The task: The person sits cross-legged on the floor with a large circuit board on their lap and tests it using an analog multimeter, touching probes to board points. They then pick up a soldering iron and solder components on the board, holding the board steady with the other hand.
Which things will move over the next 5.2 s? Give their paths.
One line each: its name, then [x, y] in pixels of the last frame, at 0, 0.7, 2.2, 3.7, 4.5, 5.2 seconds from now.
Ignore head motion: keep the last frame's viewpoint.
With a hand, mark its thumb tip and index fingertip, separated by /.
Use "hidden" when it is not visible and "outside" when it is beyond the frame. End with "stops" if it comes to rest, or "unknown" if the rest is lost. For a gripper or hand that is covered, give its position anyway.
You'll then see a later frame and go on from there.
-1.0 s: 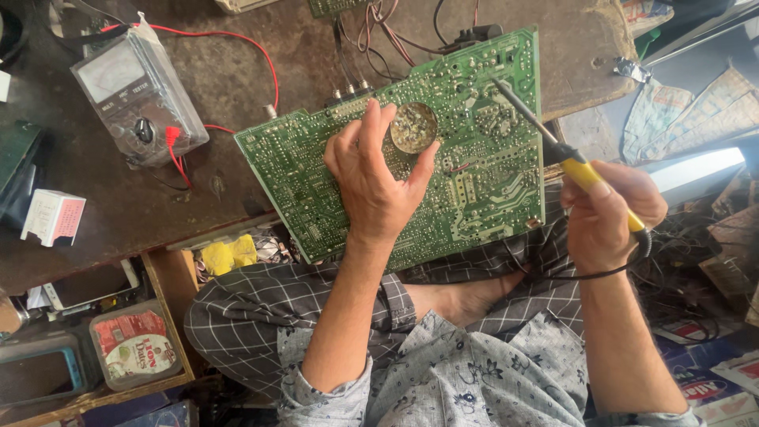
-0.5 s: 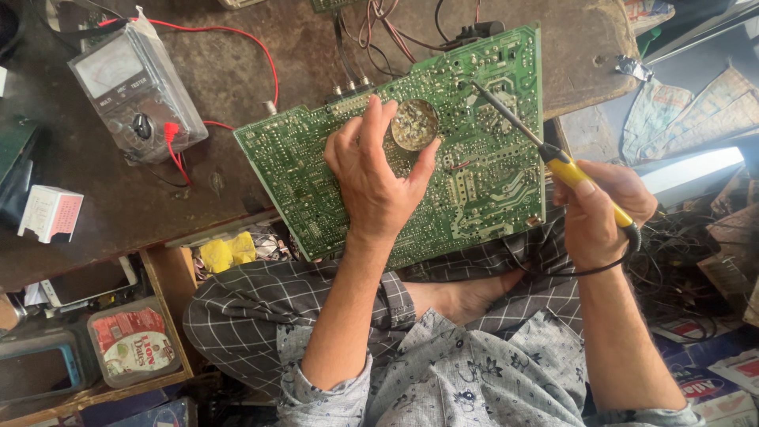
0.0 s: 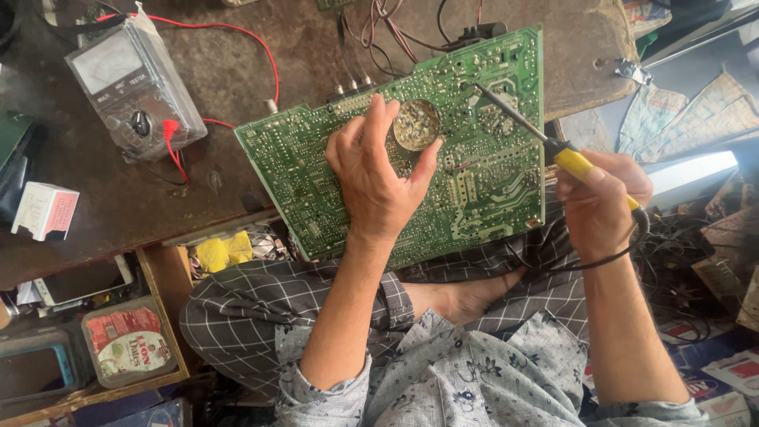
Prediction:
yellow-handled soldering iron: [565, 157] [575, 158] [540, 185] [551, 194] [524, 198] [560, 165]
right hand: [598, 172]/[578, 166] [606, 180]/[592, 172] [550, 206]/[561, 193] [549, 213]/[563, 204] [533, 221]/[544, 212] [591, 185]/[583, 178]

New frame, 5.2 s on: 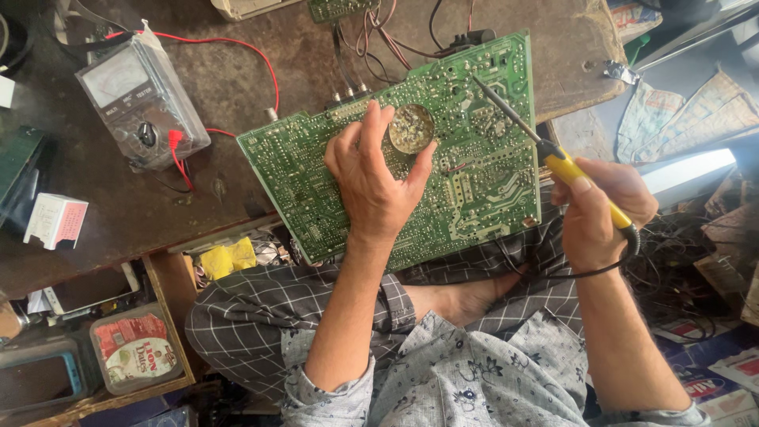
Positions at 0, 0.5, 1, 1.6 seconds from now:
right hand: [586, 179]/[579, 173] [576, 174]/[569, 168] [578, 174]/[569, 159] [576, 174]/[566, 158]

